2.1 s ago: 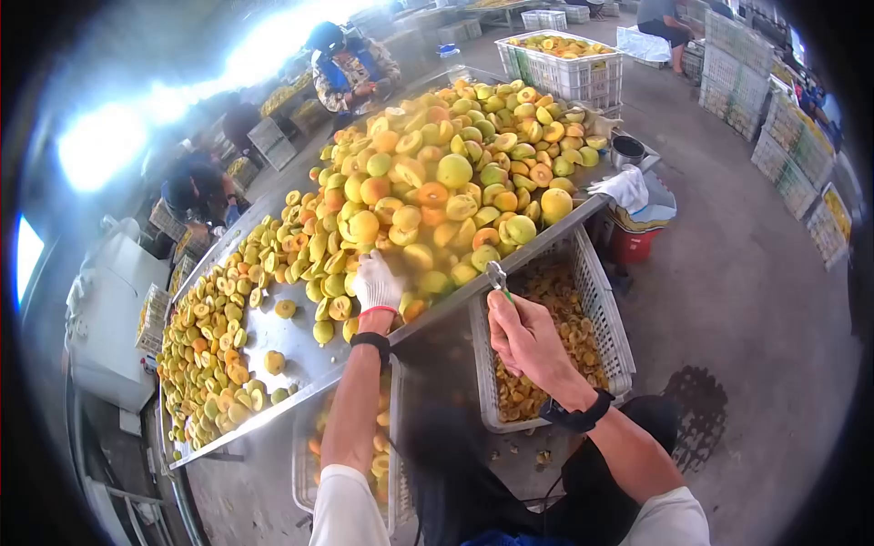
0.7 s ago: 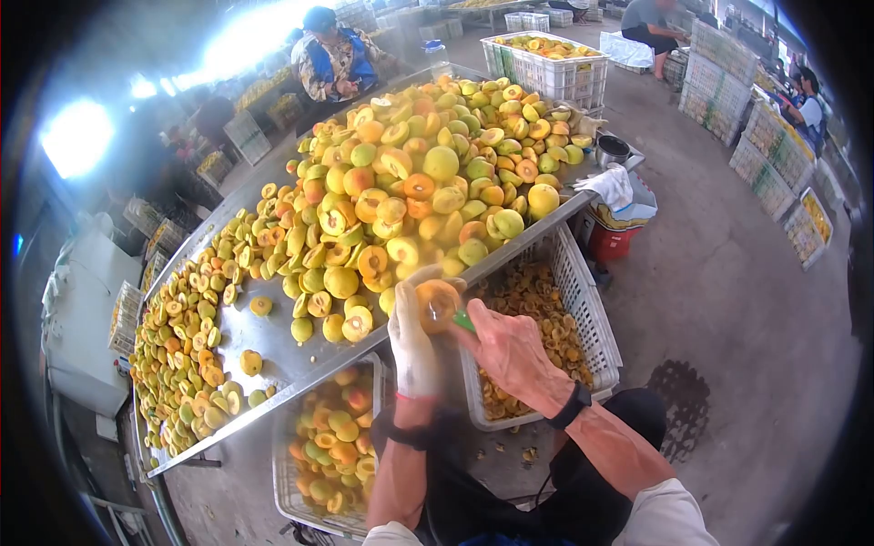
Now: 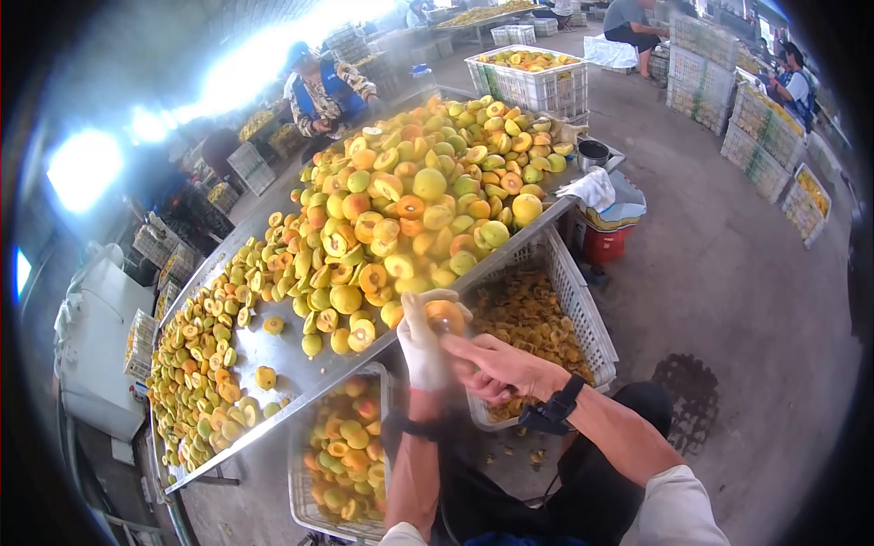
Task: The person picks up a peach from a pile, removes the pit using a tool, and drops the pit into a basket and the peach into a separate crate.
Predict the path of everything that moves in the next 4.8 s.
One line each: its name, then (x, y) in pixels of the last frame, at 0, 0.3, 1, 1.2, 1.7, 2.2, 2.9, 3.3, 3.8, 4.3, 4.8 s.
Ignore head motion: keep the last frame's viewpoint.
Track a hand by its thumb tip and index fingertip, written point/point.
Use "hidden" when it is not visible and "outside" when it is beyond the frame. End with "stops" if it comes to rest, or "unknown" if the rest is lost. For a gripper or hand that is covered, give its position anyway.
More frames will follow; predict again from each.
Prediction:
green-handled metal pitting tool: (452, 336) (502, 310) (519, 330) (540, 375) (534, 361) (442, 333) (429, 339) (443, 355) (469, 320) (488, 331) (486, 311)
orange peach half: (442, 318) (424, 306) hidden hidden hidden hidden hidden hidden hidden hidden hidden
yellow-orange peach half: (371, 277) (371, 277) (371, 277) (371, 277) (367, 278) (408, 324) (403, 327) (435, 337) (421, 310) (277, 415) hidden
peach pit: hidden (495, 297) (506, 322) (527, 367) hidden hidden hidden hidden hidden hidden hidden
left hand: (403, 295)/(449, 297) (384, 299)/(418, 288) (337, 358)/(326, 349) (361, 290)/(347, 279) (374, 282)/(358, 267) (397, 310)/(413, 302) (364, 318)/(400, 306) (392, 319)/(432, 318) (397, 302)/(412, 294) (281, 408)/(264, 396) (373, 269)/(362, 255)
right hand: (448, 340)/(481, 376) (489, 322)/(505, 351) (515, 341)/(536, 342) (542, 382)/(554, 381) (537, 373)/(551, 367) (442, 349)/(454, 337) (430, 355)/(438, 345) (438, 366)/(455, 365) (477, 329)/(489, 377) (489, 345)/(517, 344) (483, 320)/(510, 322)

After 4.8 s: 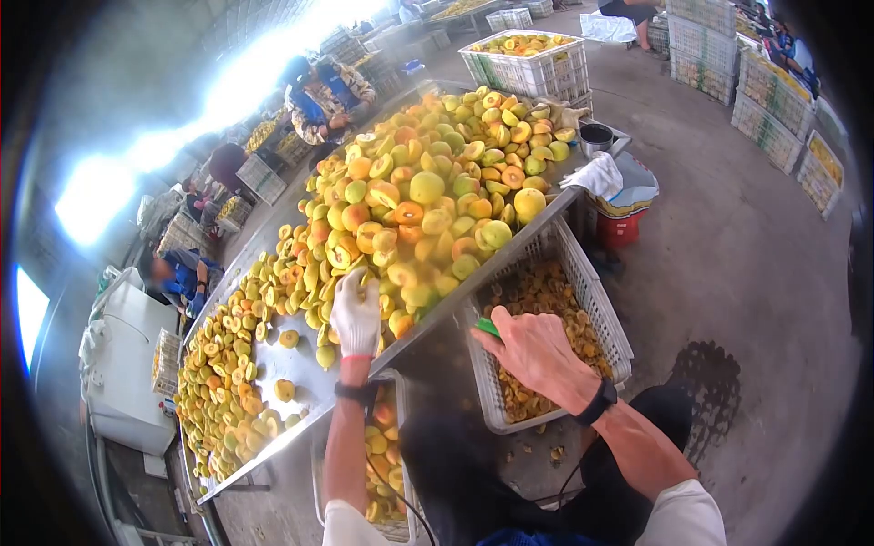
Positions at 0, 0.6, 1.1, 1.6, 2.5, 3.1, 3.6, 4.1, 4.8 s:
green-handled metal pitting tool: (482, 324) (480, 304) (450, 329) (446, 342) (465, 348) (467, 347) (471, 342) (470, 346) (490, 311)
golden peach half: hidden (387, 253) (423, 321) (420, 332) (441, 329) (448, 328) (454, 325) (449, 331) (454, 314)
left hand: (371, 284)/(360, 270) (378, 253)/(381, 245) (384, 315)/(425, 310) (385, 333)/(411, 310) (422, 324)/(430, 305) (423, 325)/(435, 302) (427, 327)/(449, 303) (413, 330)/(447, 306) (416, 318)/(439, 284)
right hand: (479, 333)/(508, 333) (477, 315)/(504, 315) (450, 340)/(472, 338) (449, 360)/(441, 345) (461, 353)/(481, 370) (457, 355)/(472, 368) (473, 362)/(468, 348) (472, 369)/(466, 355) (471, 332)/(486, 327)

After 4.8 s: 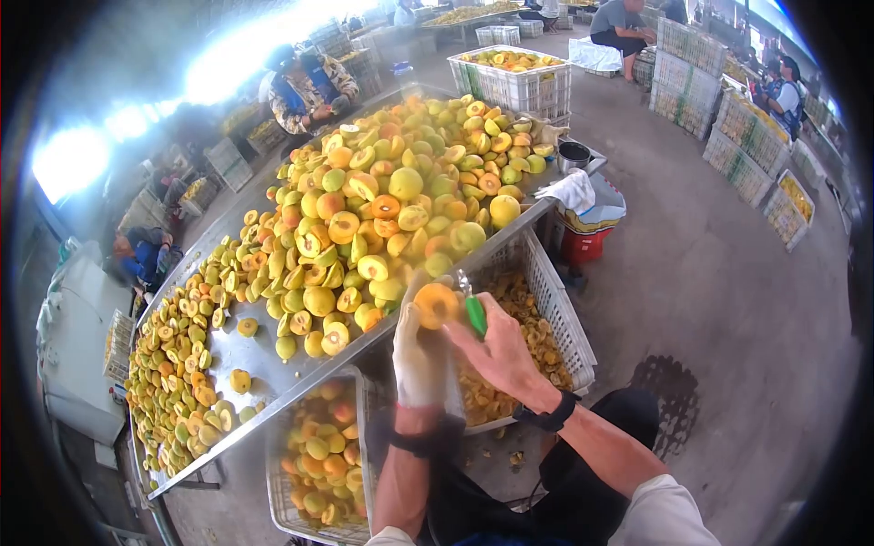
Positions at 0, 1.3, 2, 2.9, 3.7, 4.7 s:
green-handled metal pitting tool: (471, 303) (443, 331) (453, 345) (482, 348) (481, 339) (414, 333)
golden peach half: (436, 304) (418, 321) (439, 326) (364, 328) hidden hidden
left hand: (398, 305)/(421, 274) (385, 311)/(421, 299) (403, 310)/(440, 308) (335, 315)/(357, 301) (338, 253)/(330, 246) (346, 296)/(364, 291)
right hand: (453, 323)/(466, 320) (435, 347)/(451, 345) (451, 357)/(442, 348) (474, 343)/(502, 366) (476, 348)/(501, 346) (408, 348)/(431, 347)

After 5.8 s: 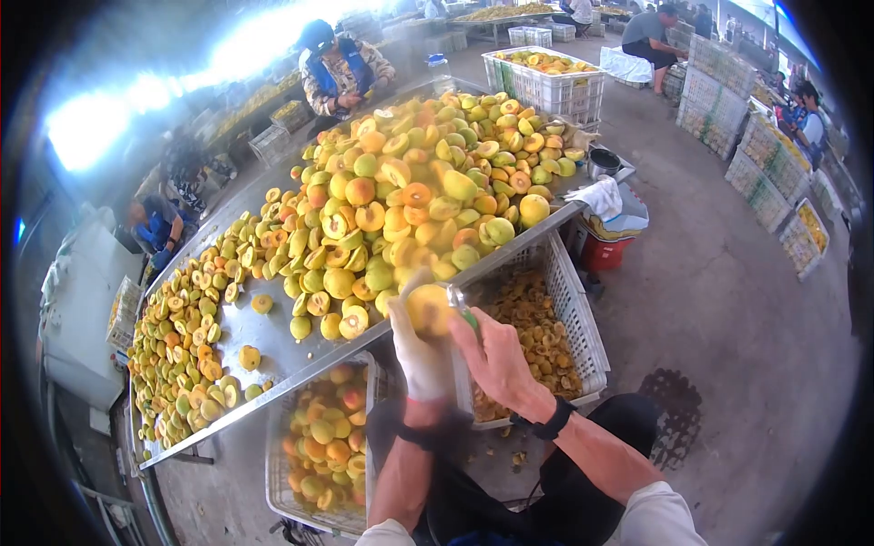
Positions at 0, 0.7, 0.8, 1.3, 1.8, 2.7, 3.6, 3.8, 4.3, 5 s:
green-handled metal pitting tool: (464, 311) (485, 303) (477, 316) (466, 333) (474, 354) (491, 361) (516, 325) (510, 312) (503, 292) (485, 288)
yellow peach half: (430, 310) (449, 319) (441, 317) (441, 320) (460, 333) (472, 322) hidden hidden hidden hidden
deep orange peach half: (417, 195) (417, 195) (417, 195) (417, 195) (417, 195) (417, 195) (417, 195) (417, 195) (412, 217) (404, 260)
left hand: (389, 304)/(422, 281) (416, 297)/(451, 295) (410, 298)/(445, 292) (407, 306)/(443, 295) (429, 309)/(468, 316) (438, 301)/(485, 301) (344, 300)/(333, 289) (402, 214)/(393, 205) (443, 188)/(403, 189) (381, 238)/(414, 254)
right hand: (454, 330)/(460, 331) (477, 317)/(491, 308) (472, 332)/(491, 328) (464, 345)/(474, 342) (466, 365)/(480, 376) (480, 371)/(483, 354) (511, 333)/(537, 338) (504, 318)/(529, 325) (500, 296)/(521, 303) (485, 299)/(502, 297)

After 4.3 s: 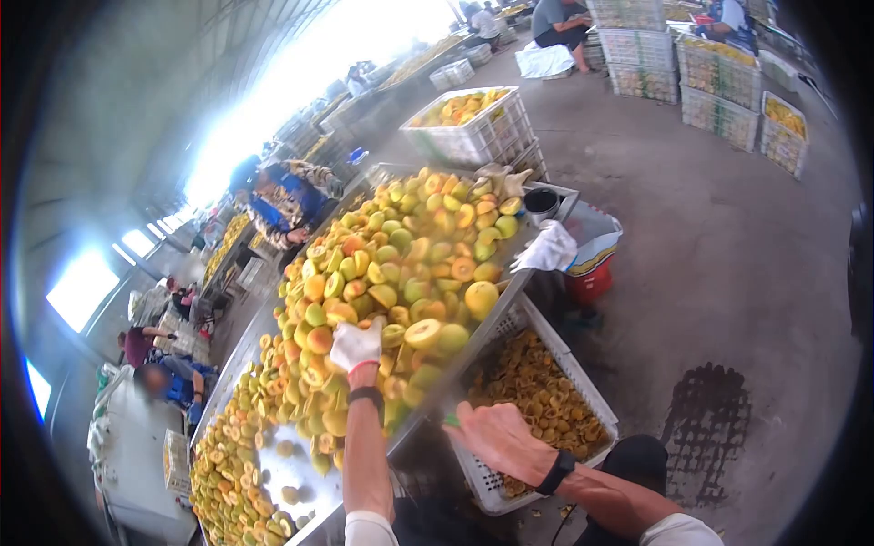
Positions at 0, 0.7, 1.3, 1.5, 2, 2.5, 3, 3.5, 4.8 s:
green-handled metal pitting tool: (451, 420) (421, 433) (412, 466) (416, 464) (430, 472) (431, 472) (429, 455) (429, 452) (436, 456)
deep orange peach half: (363, 359) (362, 410) (393, 464) (396, 462) (398, 473) (397, 470) (402, 450) (405, 444) (407, 452)
left hand: (381, 319)/(350, 331) (332, 401)/(366, 405) (360, 458)/(387, 445) (363, 457)/(391, 442) (366, 473)/(395, 452) (372, 478)/(394, 449) (362, 453)/(393, 429) (374, 458)/(388, 424) (370, 463)/(399, 431)
right hand: (447, 427)/(474, 421) (423, 444)/(441, 436) (414, 476)/(429, 469) (417, 473)/(432, 467) (429, 480)/(443, 472) (422, 487)/(440, 471) (424, 468)/(442, 467) (427, 466)/(439, 464) (436, 470)/(432, 460)

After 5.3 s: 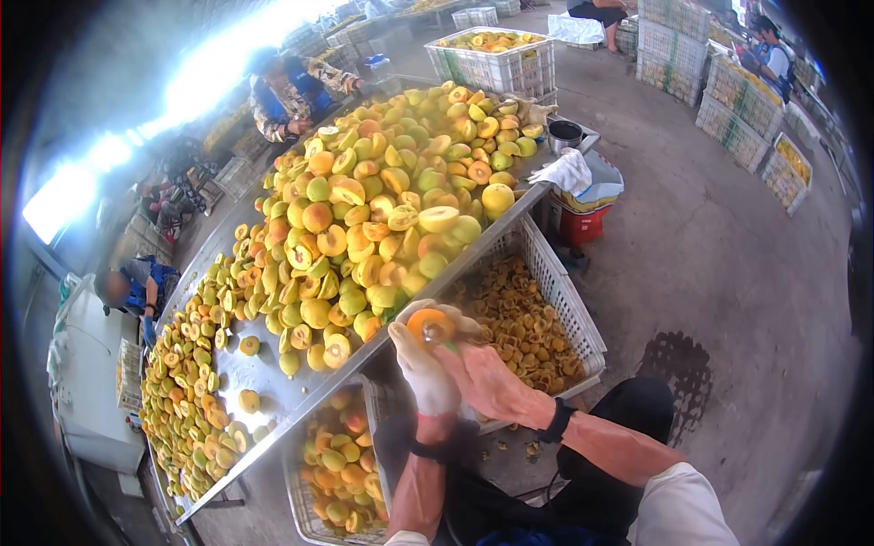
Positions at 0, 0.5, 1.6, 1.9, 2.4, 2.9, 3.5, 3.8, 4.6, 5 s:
green-handled metal pitting tool: (444, 343) (445, 345) (458, 357) (473, 365) (471, 332) (474, 332) (485, 338) (488, 345) (473, 348) (476, 355)
deep orange peach half: (430, 328) (430, 329) (430, 320) (409, 319) (441, 329) (451, 335) (467, 336) (472, 339) (464, 340) (471, 343)
left hand: (389, 324)/(426, 302) (386, 320)/(433, 308) (389, 310)/(436, 298) (369, 317)/(406, 298) (397, 317)/(443, 305) (411, 318)/(458, 308) (438, 321)/(470, 313) (444, 321)/(478, 319) (430, 316)/(473, 317) (443, 315)/(484, 329)
right hand: (452, 367)/(433, 342) (439, 369)/(436, 356) (452, 369)/(462, 371) (466, 379)/(479, 378) (469, 345)/(489, 336) (473, 345)/(491, 338) (496, 354)/(498, 355) (495, 361)/(496, 357) (483, 364)/(485, 366) (478, 361)/(503, 388)

